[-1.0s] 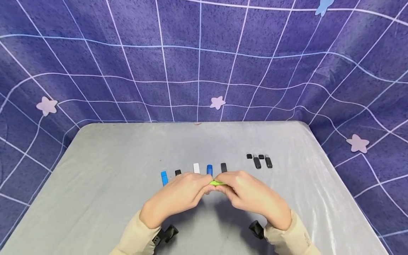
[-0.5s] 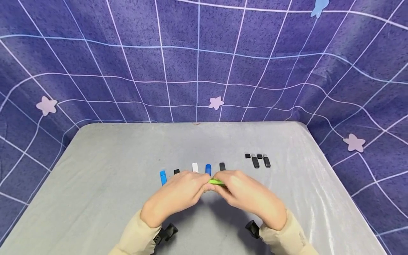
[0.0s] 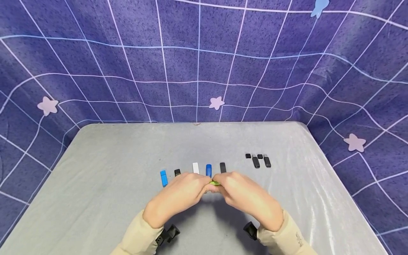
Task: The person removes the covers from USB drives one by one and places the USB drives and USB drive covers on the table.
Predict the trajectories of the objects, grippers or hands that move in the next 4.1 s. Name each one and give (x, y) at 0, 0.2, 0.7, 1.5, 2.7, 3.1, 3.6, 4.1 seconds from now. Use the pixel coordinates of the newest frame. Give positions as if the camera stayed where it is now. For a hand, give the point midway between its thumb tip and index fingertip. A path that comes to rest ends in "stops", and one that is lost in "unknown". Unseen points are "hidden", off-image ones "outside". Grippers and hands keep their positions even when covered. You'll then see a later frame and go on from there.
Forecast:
green USB drive: (216, 183) (215, 180) (215, 182) (217, 179) (224, 166) (222, 164) (224, 168) (241, 162)
green USB cap: (210, 181) (210, 181) hidden hidden (203, 173) (205, 171) (203, 172) (210, 166)
left hand: (204, 192) (206, 189) (204, 190) (205, 185) (203, 173) (202, 171) (200, 173) (207, 166)
right hand: (211, 190) (213, 186) (210, 189) (211, 184) (213, 164) (215, 166) (219, 172) (235, 166)

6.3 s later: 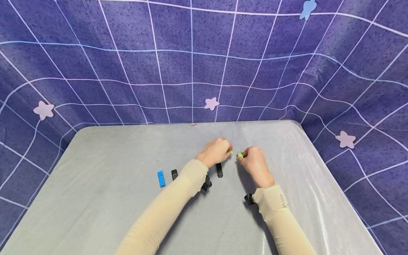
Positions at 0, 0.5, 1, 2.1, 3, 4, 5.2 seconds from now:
black USB drive: (219, 171) (219, 171) (219, 171) (219, 171) (219, 171) (220, 169) (215, 188)
black USB cap: (219, 165) (219, 165) (219, 165) (219, 165) (219, 165) hidden (208, 189)
left hand: (227, 153) (227, 156) (227, 157) (214, 177) (185, 199) (190, 196) (206, 193)
right hand: (235, 158) (234, 163) (233, 163) (236, 169) (214, 175) (218, 170) (208, 190)

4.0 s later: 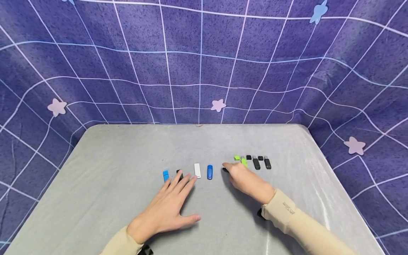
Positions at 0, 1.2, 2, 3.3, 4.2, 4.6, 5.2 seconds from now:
black USB drive: (225, 170) (220, 189) stops
left hand: (194, 196) (210, 194) (209, 196) stops
right hand: (223, 171) (213, 190) (211, 194) (212, 197) (217, 197) stops

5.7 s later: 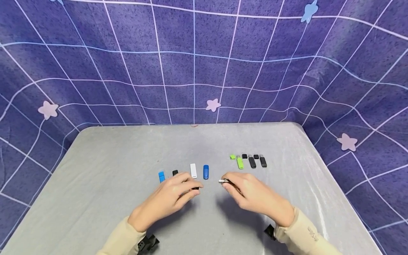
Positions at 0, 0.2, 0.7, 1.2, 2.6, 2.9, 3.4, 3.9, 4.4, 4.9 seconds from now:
black USB drive: (226, 181) (225, 181) (227, 181) (227, 173) (229, 145) (228, 151) (229, 154) (231, 154) (230, 157) (229, 161)
black USB cap: (196, 188) (196, 187) (197, 181) (198, 173) (215, 147) (216, 150) (218, 153) (220, 153) (221, 155) (222, 156)
left hand: (196, 190) (196, 188) (195, 181) (197, 173) (212, 148) (212, 151) (214, 153) (216, 153) (217, 155) (218, 158)
right hand: (219, 185) (220, 182) (217, 181) (218, 172) (223, 146) (222, 152) (223, 155) (226, 156) (224, 161) (223, 165)

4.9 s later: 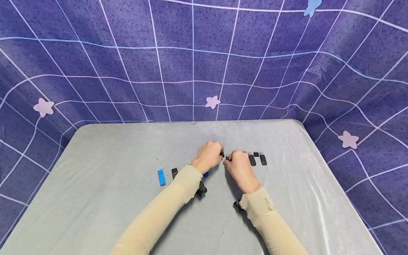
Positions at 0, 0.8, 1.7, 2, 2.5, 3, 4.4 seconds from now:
left hand: (218, 156) (216, 156) (216, 161) (214, 174) unknown
right hand: (222, 163) (222, 163) (226, 166) (225, 177) (217, 186) (202, 182) (204, 180)

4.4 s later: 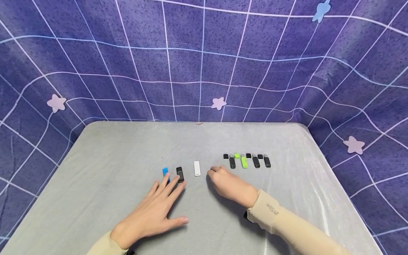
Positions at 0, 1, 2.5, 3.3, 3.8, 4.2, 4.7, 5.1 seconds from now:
dark blue USB drive: (208, 173) (216, 183) (216, 182) (215, 182) (213, 180) (215, 183) (216, 185) (216, 187)
left hand: (182, 200) (207, 184) (210, 189) (205, 191) (205, 190) (208, 192) (209, 189) (210, 193)
right hand: (208, 180) (212, 182) (213, 187) (214, 187) (211, 186) (214, 186) (208, 185) (212, 191)

